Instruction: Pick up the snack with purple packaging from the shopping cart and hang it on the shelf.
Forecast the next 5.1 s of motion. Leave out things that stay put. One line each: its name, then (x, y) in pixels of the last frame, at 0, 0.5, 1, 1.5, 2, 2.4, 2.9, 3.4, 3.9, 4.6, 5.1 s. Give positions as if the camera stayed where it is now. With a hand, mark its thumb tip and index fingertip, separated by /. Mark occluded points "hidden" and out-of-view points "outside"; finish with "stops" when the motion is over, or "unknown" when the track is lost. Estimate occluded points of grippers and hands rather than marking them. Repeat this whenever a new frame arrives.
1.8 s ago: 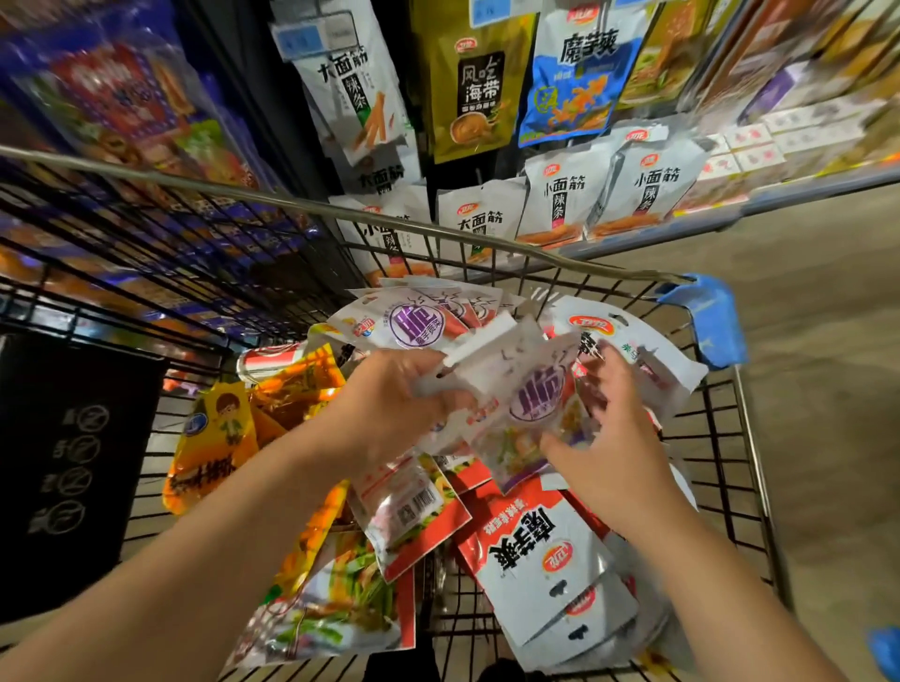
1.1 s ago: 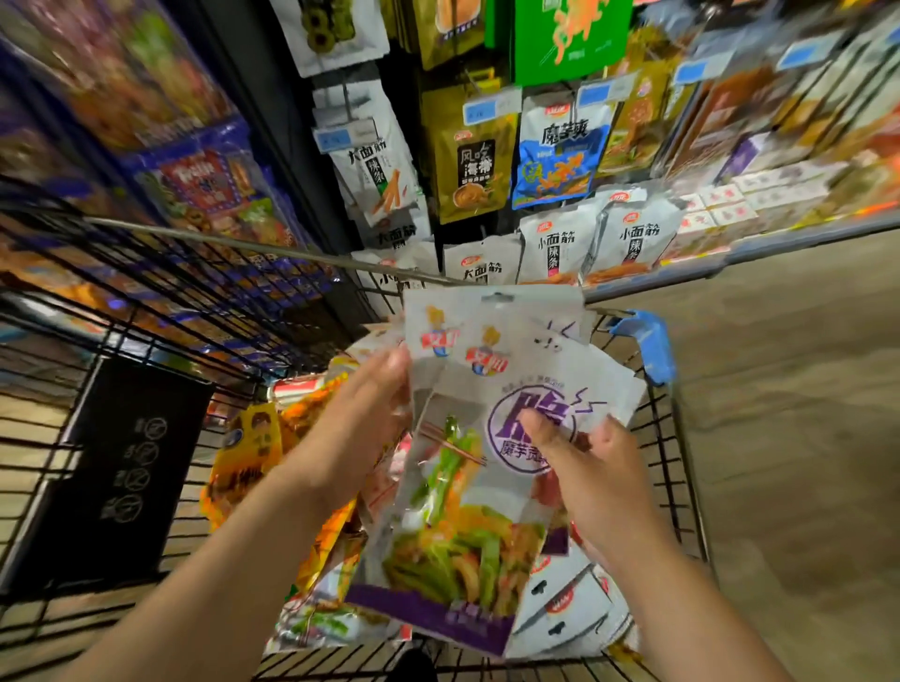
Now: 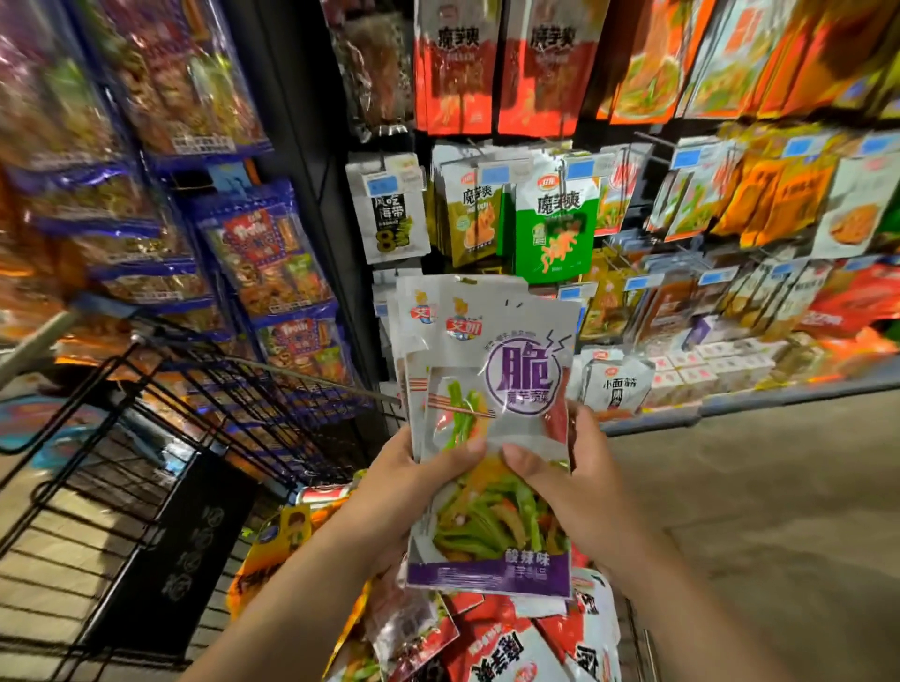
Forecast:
purple and white snack packet: (495, 443) (526, 430) (879, 453) outside outside outside outside outside outside outside outside
purple and white snack packet: hidden (446, 397) (689, 425) outside outside outside outside outside outside stops
left hand: (487, 448)/(477, 428) (465, 396)/(481, 405) (731, 448)/(665, 422) outside outside/(854, 133) outside outside outside outside outside outside
right hand: (509, 445)/(532, 392) (549, 433)/(561, 406) (879, 455)/(842, 414) outside outside outside outside outside outside outside outside

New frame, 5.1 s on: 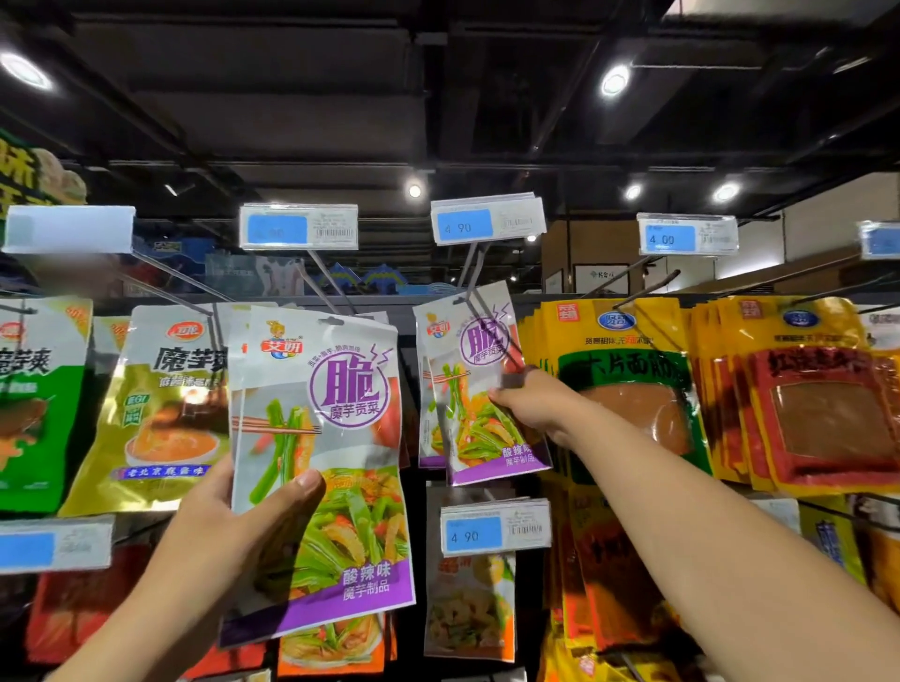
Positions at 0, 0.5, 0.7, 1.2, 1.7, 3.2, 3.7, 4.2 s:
purple and white snack packet: (481, 382) (475, 364) (475, 364) hidden hidden hidden hidden hidden
purple and white snack packet: (321, 471) (369, 461) (397, 437) (512, 418) (493, 372) (473, 390) hidden hidden
purple and white snack packet: hidden hidden hidden (385, 421) (371, 425) (365, 424) (484, 421) (493, 381)
left hand: (310, 478)/(298, 443) (359, 485)/(343, 438) (402, 468)/(373, 416) (381, 417)/(387, 401) (348, 419)/(362, 406) (338, 426)/(356, 411) (449, 404)/(465, 406) (461, 365)/(476, 364)
right hand: (484, 384)/(504, 379) (477, 372)/(503, 378) (463, 420)/(451, 420) (517, 451)/(524, 418) (506, 394)/(506, 368) (487, 393)/(494, 396) (495, 420)/(543, 356) (511, 384)/(552, 323)

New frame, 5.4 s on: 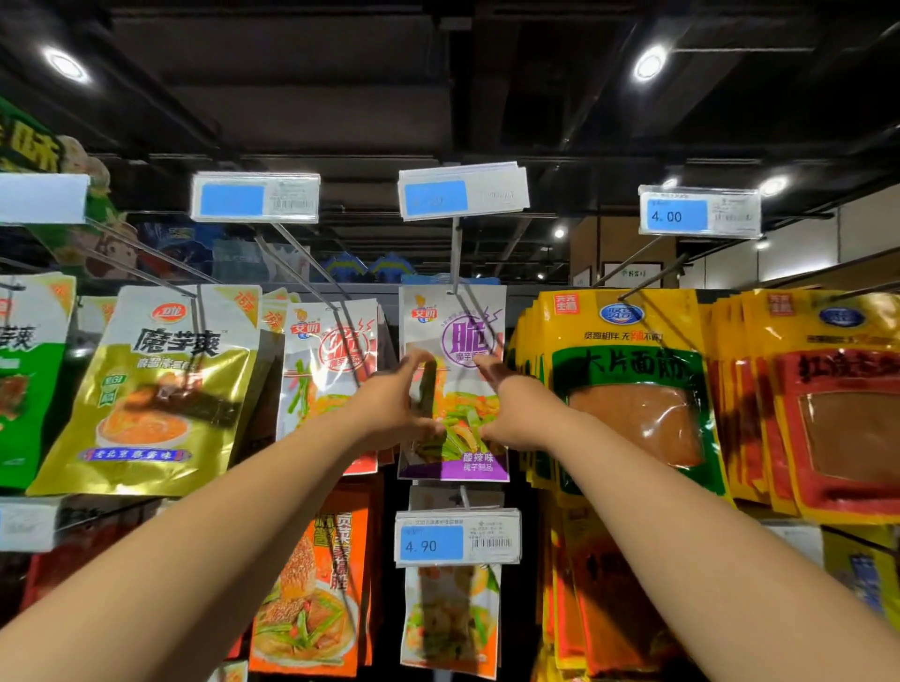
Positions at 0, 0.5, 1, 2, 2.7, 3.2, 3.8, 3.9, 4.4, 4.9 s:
left hand: (442, 431)/(433, 360) (444, 426)/(428, 364) (431, 530)/(419, 463) unknown
right hand: (484, 430)/(476, 352) (501, 409)/(487, 367) (510, 557)/(503, 483) unknown

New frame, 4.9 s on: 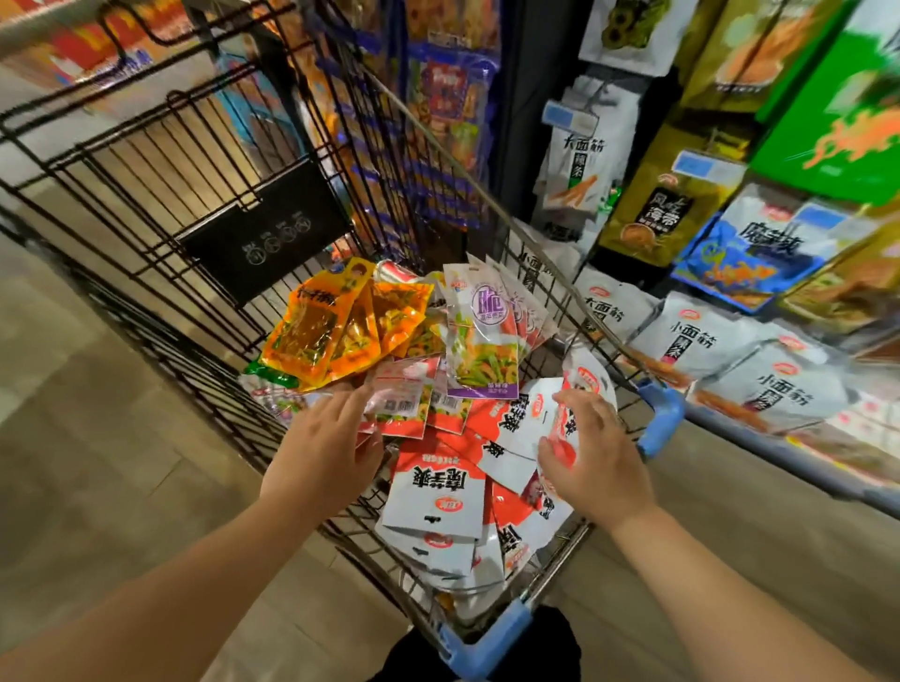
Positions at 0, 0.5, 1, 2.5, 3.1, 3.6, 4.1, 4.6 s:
purple and white snack packet: (482, 333) (482, 333) (482, 333) (506, 319) (508, 320) (487, 299) (485, 318) (529, 283)
left hand: (375, 444)/(366, 392) (450, 426)/(428, 387) (470, 383)/(442, 363) (484, 262)/(469, 254) (492, 273)/(495, 264) (480, 245)/(479, 245) (477, 233)/(479, 260) (495, 196)/(514, 167)
right hand: (544, 444)/(558, 402) (603, 401)/(613, 361) (604, 338)/(613, 312) (587, 348)/(601, 326) (587, 350)/(602, 328) (586, 344)/(604, 327) (507, 295)/(524, 299) (531, 223)/(542, 245)

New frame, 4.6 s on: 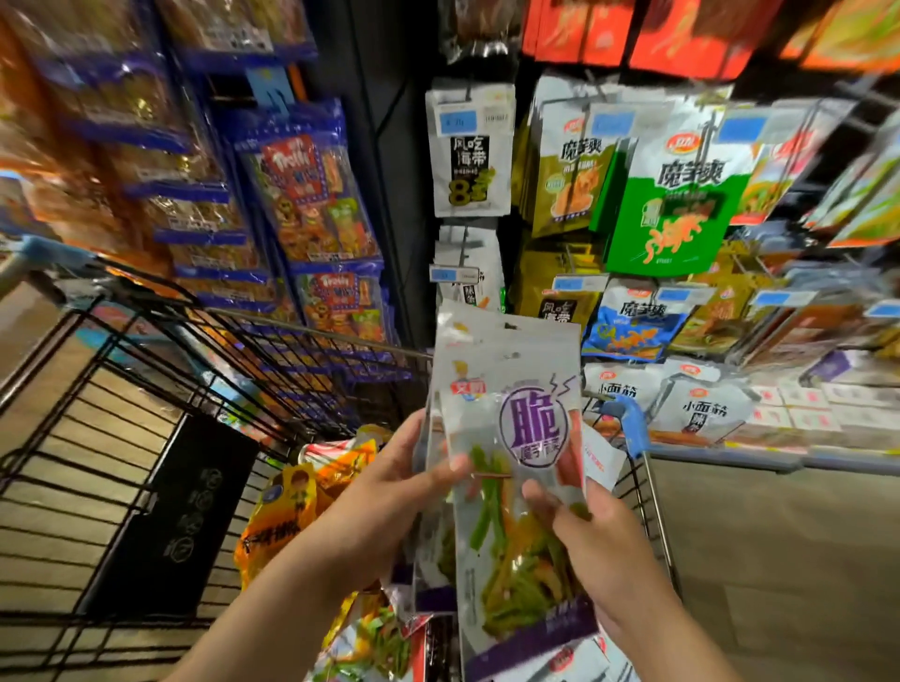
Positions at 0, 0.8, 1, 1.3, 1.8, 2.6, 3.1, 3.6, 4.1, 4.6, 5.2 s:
purple and white snack packet: (520, 499) (710, 492) outside outside hidden outside outside outside outside outside outside
purple and white snack packet: (433, 492) (540, 450) (692, 484) outside hidden outside outside outside outside outside outside
left hand: (469, 456)/(470, 413) (534, 467)/(520, 400) (678, 500)/(668, 440) outside unknown
right hand: (526, 493)/(523, 470) (722, 483)/(720, 451) outside outside unknown

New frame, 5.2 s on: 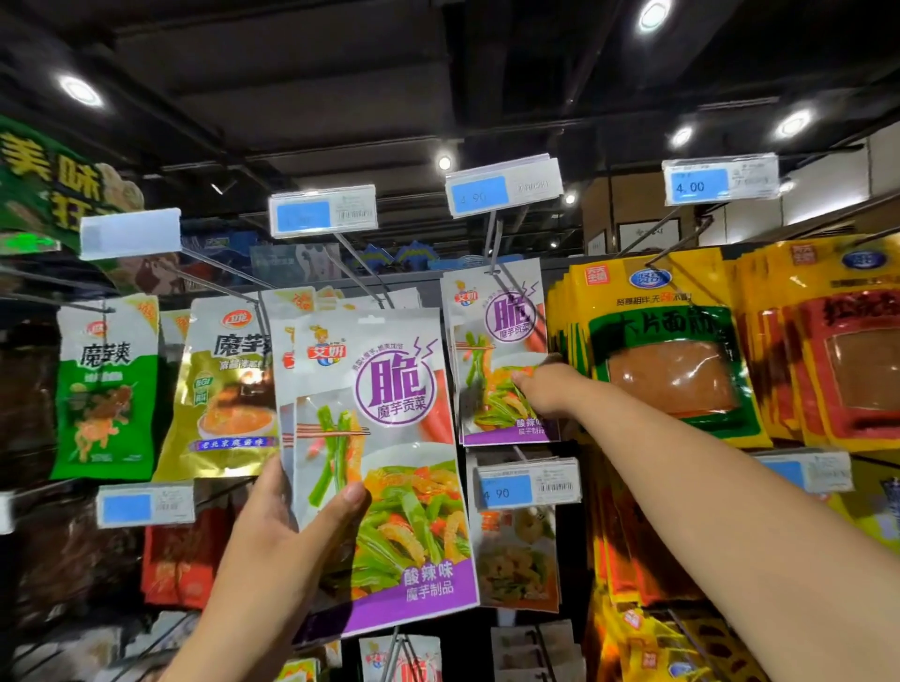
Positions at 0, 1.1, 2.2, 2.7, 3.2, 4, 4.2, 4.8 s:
purple and white snack packet: (499, 354) (464, 375) (464, 375) (464, 375) (464, 375) (464, 375) (464, 375) hidden
purple and white snack packet: (382, 471) (525, 427) (531, 349) (525, 344) (522, 332) (519, 348) (517, 352) (526, 346)
purple and white snack packet: hidden (398, 414) (413, 417) (409, 418) (399, 419) (395, 429) (394, 434) (449, 428)
left hand: (362, 481)/(328, 430) (382, 419)/(385, 385) (382, 420)/(388, 387) (377, 420)/(382, 388) (368, 424)/(374, 391) (362, 433)/(363, 389) (362, 438)/(367, 396) (412, 427)/(421, 391)
right hand: (532, 375)/(533, 366) (567, 401)/(576, 379) (576, 344)/(594, 326) (566, 342)/(583, 328) (565, 331)/(583, 318) (547, 344)/(554, 330) (542, 363)/(539, 354) (519, 377)/(521, 329)

